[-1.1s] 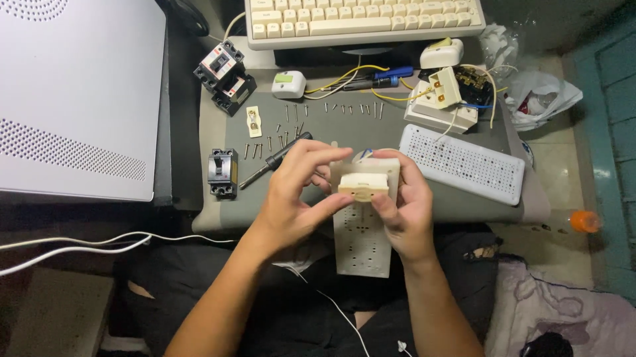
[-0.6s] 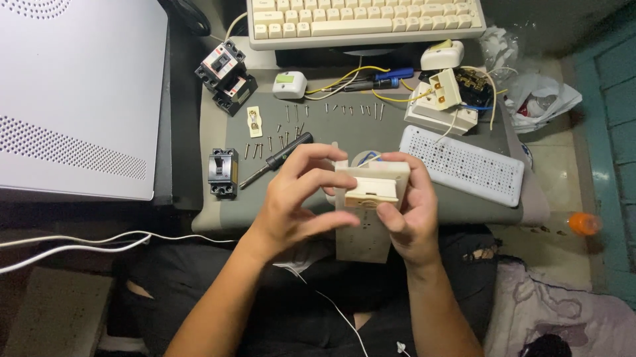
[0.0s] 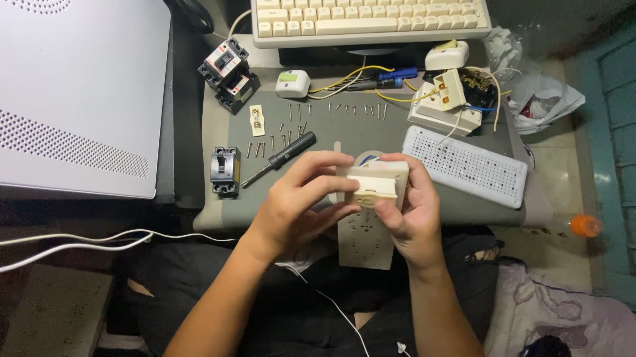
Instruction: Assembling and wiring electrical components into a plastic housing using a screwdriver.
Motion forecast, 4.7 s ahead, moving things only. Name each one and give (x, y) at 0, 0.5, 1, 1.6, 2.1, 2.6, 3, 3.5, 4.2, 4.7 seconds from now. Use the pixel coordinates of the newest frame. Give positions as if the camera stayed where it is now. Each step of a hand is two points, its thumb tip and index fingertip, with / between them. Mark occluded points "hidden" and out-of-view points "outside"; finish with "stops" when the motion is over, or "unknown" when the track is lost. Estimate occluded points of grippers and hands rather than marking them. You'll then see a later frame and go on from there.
white perforated panel with fuse holder: (367, 215) (372, 228) (374, 240) (378, 244) (375, 251) (431, 233) (421, 230) (390, 225) (373, 231) (374, 230)
cream fuse holder cover: (375, 199) (366, 191) (373, 186) (364, 190) (354, 192) (328, 154) (356, 143) stops
black-handled screwdriver: (280, 159) (280, 159) (280, 159) (280, 159) (280, 159) (280, 159) (291, 152) (293, 162) (330, 196) (332, 194)
left hand: (356, 201)/(357, 188) (361, 193)/(359, 183) (361, 191)/(365, 190) (364, 195)/(367, 176) (357, 199)/(356, 183) (323, 161)/(331, 153) (300, 155)/(297, 144) (308, 167)/(282, 133) (347, 216)/(344, 207) (345, 216)/(350, 202)
right hand: (374, 200)/(383, 156) (360, 197)/(369, 154) (378, 203)/(376, 160) (383, 206)/(382, 167) (372, 193)/(373, 179) (439, 184)/(437, 162) (442, 176)/(434, 153) (403, 176)/(393, 147) (380, 180)/(375, 157) (380, 177)/(377, 155)

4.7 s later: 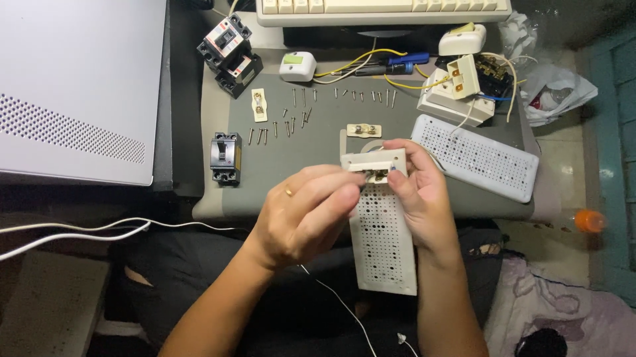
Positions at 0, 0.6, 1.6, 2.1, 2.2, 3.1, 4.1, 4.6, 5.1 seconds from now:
white perforated panel with fuse holder: (381, 222) (379, 223) (376, 225) (378, 225) (378, 225) (395, 219) stops
black-handled screwdriver: (356, 186) (349, 189) (343, 187) (341, 187) (338, 186) (331, 181) (321, 187) (317, 188) (323, 185)
left hand: (356, 208)/(364, 193) (344, 205)/(340, 188) (344, 206)/(336, 179) (345, 200)/(331, 174) (347, 199)/(328, 180) (338, 196)/(319, 179) (337, 201)/(315, 182) (333, 196)/(319, 180) (339, 198)/(315, 188)
right hand: (390, 168)/(386, 144) (389, 167)/(385, 145) (384, 169)/(382, 147) (387, 167)/(385, 145) (386, 169)/(384, 146) (394, 174)/(407, 147) (382, 183)/(400, 154) stops

